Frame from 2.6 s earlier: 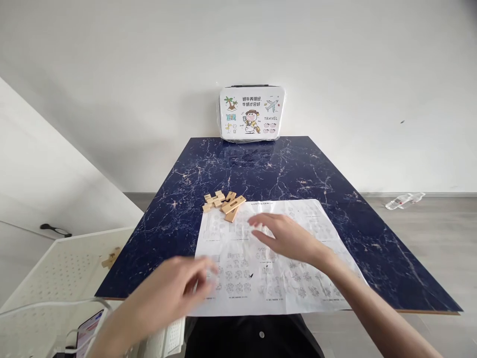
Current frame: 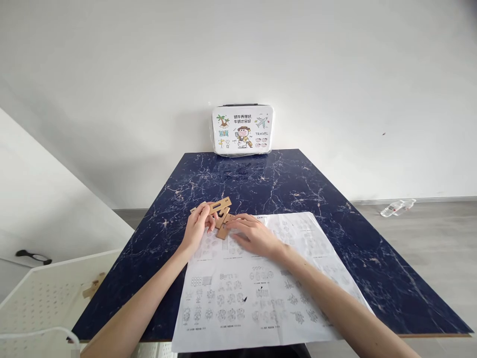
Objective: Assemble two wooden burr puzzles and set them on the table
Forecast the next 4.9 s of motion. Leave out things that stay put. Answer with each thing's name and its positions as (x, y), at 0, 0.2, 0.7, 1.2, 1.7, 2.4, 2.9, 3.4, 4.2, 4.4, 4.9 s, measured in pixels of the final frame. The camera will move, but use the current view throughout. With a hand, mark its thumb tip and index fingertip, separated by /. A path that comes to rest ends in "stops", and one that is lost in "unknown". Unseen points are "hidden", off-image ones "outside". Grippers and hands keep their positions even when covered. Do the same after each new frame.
flat slotted wooden piece: (219, 206) (219, 206) (221, 212) (223, 212) (227, 212) (224, 211) (227, 210) (226, 210) (225, 213) (217, 206) (219, 202)
flat notched wooden piece: (224, 229) (227, 233) (229, 237) (232, 235) (246, 210) (237, 214) (239, 217) (237, 219) (237, 225) (233, 224) (232, 235)
left hand: (211, 205)/(217, 208) (212, 206)/(217, 208) (215, 209)/(219, 211) (217, 213)/(221, 211) (222, 214)/(225, 211) (222, 214)/(224, 207) (225, 219)/(226, 210) (224, 220)/(225, 212) (224, 221)/(224, 215) (218, 215)/(217, 211) (219, 208)/(218, 206)
right hand: (235, 235)/(226, 229) (234, 237)/(227, 232) (232, 238)/(229, 234) (234, 236)/(233, 228) (243, 214)/(247, 217) (238, 218)/(241, 221) (238, 219)/(243, 223) (237, 222)/(241, 226) (232, 233)/(237, 226) (234, 228)/(239, 231) (233, 232)/(244, 237)

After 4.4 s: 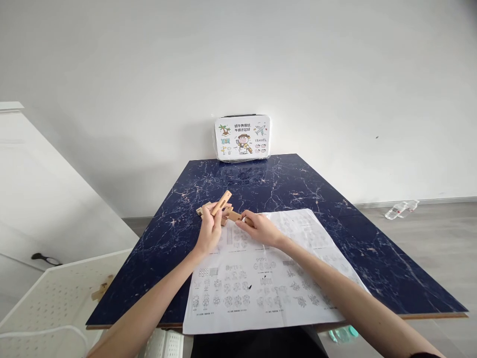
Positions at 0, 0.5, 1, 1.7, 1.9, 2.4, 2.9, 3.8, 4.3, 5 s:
flat slotted wooden piece: (221, 202) (222, 199) (218, 197) (219, 198) (222, 200) (227, 204) (228, 202) (230, 206) (230, 203) (227, 200)
flat notched wooden piece: (236, 217) (236, 228) (252, 235) stops
flat notched wooden piece: (226, 214) (226, 214) (226, 216) (225, 237) (225, 243) (225, 249) (231, 236) (239, 229) (237, 210) (237, 208)
left hand: (222, 211)/(221, 207) (223, 204)/(222, 203) (218, 202)/(217, 201) (219, 203)/(217, 202) (221, 204)/(220, 204) (223, 204)/(224, 205) (228, 207)/(234, 203) (230, 209)/(234, 207) (228, 208)/(233, 202) (229, 213)/(228, 197)
right hand: (237, 223)/(242, 226) (237, 227)/(247, 233) (232, 231)/(228, 217) (230, 245)/(219, 234) (228, 250)/(219, 238) (227, 253)/(221, 244) (231, 229)/(229, 229) (231, 235)/(244, 237) (245, 205)/(248, 209) (244, 207)/(241, 212)

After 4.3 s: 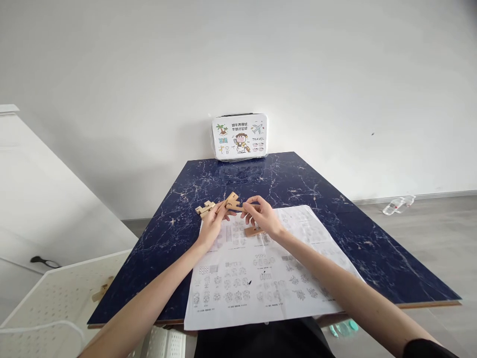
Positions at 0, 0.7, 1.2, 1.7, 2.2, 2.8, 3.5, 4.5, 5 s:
flat slotted wooden piece: (229, 201) (225, 198) (226, 199) (228, 200) (230, 199) (237, 206) (239, 208) (242, 211) (237, 210)
left hand: (227, 206)/(231, 200) (228, 211)/(226, 195) (227, 215)/(227, 195) (231, 216)/(230, 195) (226, 214)/(229, 195) (232, 221)/(238, 202) (235, 221)/(241, 203) (235, 212)/(236, 218) (231, 209)/(233, 212)
right hand: (243, 203)/(246, 206) (242, 205)/(240, 210) (242, 205)/(240, 212) (242, 205)/(240, 211) (239, 207)/(235, 206) (238, 211)/(239, 209) (238, 212)/(242, 210) (235, 216)/(240, 218) (236, 214)/(239, 215)

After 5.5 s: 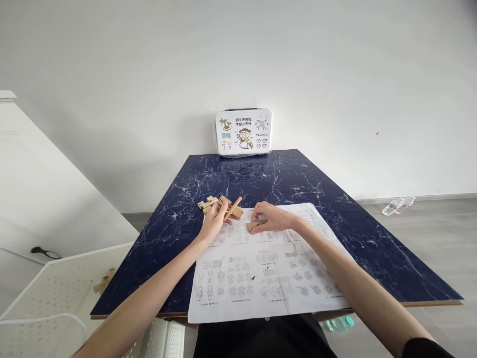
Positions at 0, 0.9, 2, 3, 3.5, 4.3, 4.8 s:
flat slotted wooden piece: (233, 207) (237, 210) (235, 214) (237, 209) (241, 207) (295, 192) (295, 194)
flat notched wooden piece: (253, 226) (246, 204) (234, 219) (235, 216) (237, 209) (294, 188) (295, 191)
flat notched wooden piece: (233, 209) (239, 212) (237, 215) (238, 209) (242, 206) (300, 192) (297, 193)
pale notched wooden block: (203, 205) (203, 205) (203, 205) (203, 205) (203, 205) (203, 205) (213, 208)
left hand: (229, 200)/(232, 207) (234, 205)/(240, 208) (230, 202)/(240, 200) (245, 222)/(239, 195) (245, 221)/(239, 196) (244, 220)/(243, 216) (225, 207)/(224, 201)
right hand: (251, 233)/(255, 224) (253, 198)/(250, 203) (243, 209)/(243, 215) (244, 207)/(243, 213) (250, 200)/(247, 208) (287, 187)/(288, 195) (252, 205)/(255, 207)

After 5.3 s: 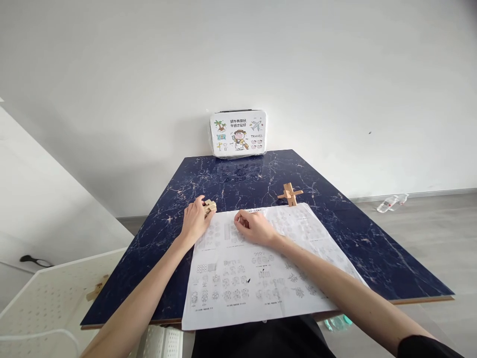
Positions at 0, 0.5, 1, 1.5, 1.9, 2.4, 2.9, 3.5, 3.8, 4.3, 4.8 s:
pale notched wooden block: (220, 215) (231, 219) (224, 227) (221, 232) (215, 226) (213, 209) (224, 211) (234, 222) (234, 220) (234, 217) (234, 212)
pale notched wooden block: (211, 205) (239, 218) (240, 224) (241, 225) (242, 224) (242, 215) (245, 208) (241, 220) (240, 212) (244, 205) (242, 208)
pale wooden key block: (222, 220) (236, 226) stops
left hand: (214, 211)/(206, 198) (242, 227)/(235, 209) (236, 247)/(236, 218) (225, 245)/(231, 222) (223, 230)/(220, 222) (215, 210)/(211, 218) (221, 213)/(226, 214) (231, 224)/(231, 214) (226, 213)/(224, 216) (233, 221)/(240, 223) (230, 216)/(238, 217)
right hand: (238, 223)/(238, 226) (244, 209)/(245, 213) (242, 213)/(243, 216) (242, 233)/(238, 221) (244, 229)/(238, 220) (248, 209)/(245, 211) (253, 203)/(249, 206) (244, 225)/(237, 211) (243, 223)/(242, 213) (249, 206)/(246, 204) (254, 201)/(245, 200)

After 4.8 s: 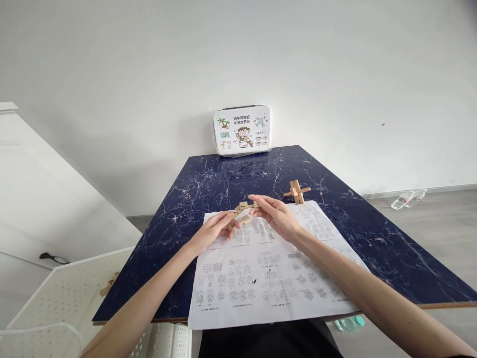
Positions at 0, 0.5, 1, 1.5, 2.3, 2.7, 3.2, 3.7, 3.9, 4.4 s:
pale notched wooden block: (238, 211) (235, 214) (238, 212) (239, 215) (238, 223) (239, 225) (227, 212) stops
pale notched wooden block: (247, 206) (236, 211) (236, 212) (233, 215) (240, 224) (242, 226) (235, 217) (233, 216) (233, 216) (234, 219)
pale wooden key block: (244, 221) hidden hidden hidden (249, 223) (248, 224) (241, 222) (242, 211) stops
left hand: (234, 214)/(242, 216) (236, 217)/(243, 215) (236, 217)/(243, 212) (239, 219)/(245, 221) (241, 227)/(247, 230) (242, 228)/(246, 232) (228, 208)/(233, 216) (226, 207)/(230, 216) stops
right hand: (259, 198)/(249, 198) (244, 220)/(239, 211) (243, 226)/(237, 222) (246, 230)/(234, 230) (241, 236)/(237, 213) (242, 234)/(236, 218) (246, 226)/(241, 213) (249, 215)/(248, 213) (250, 212)/(247, 208) (249, 210)/(247, 210)

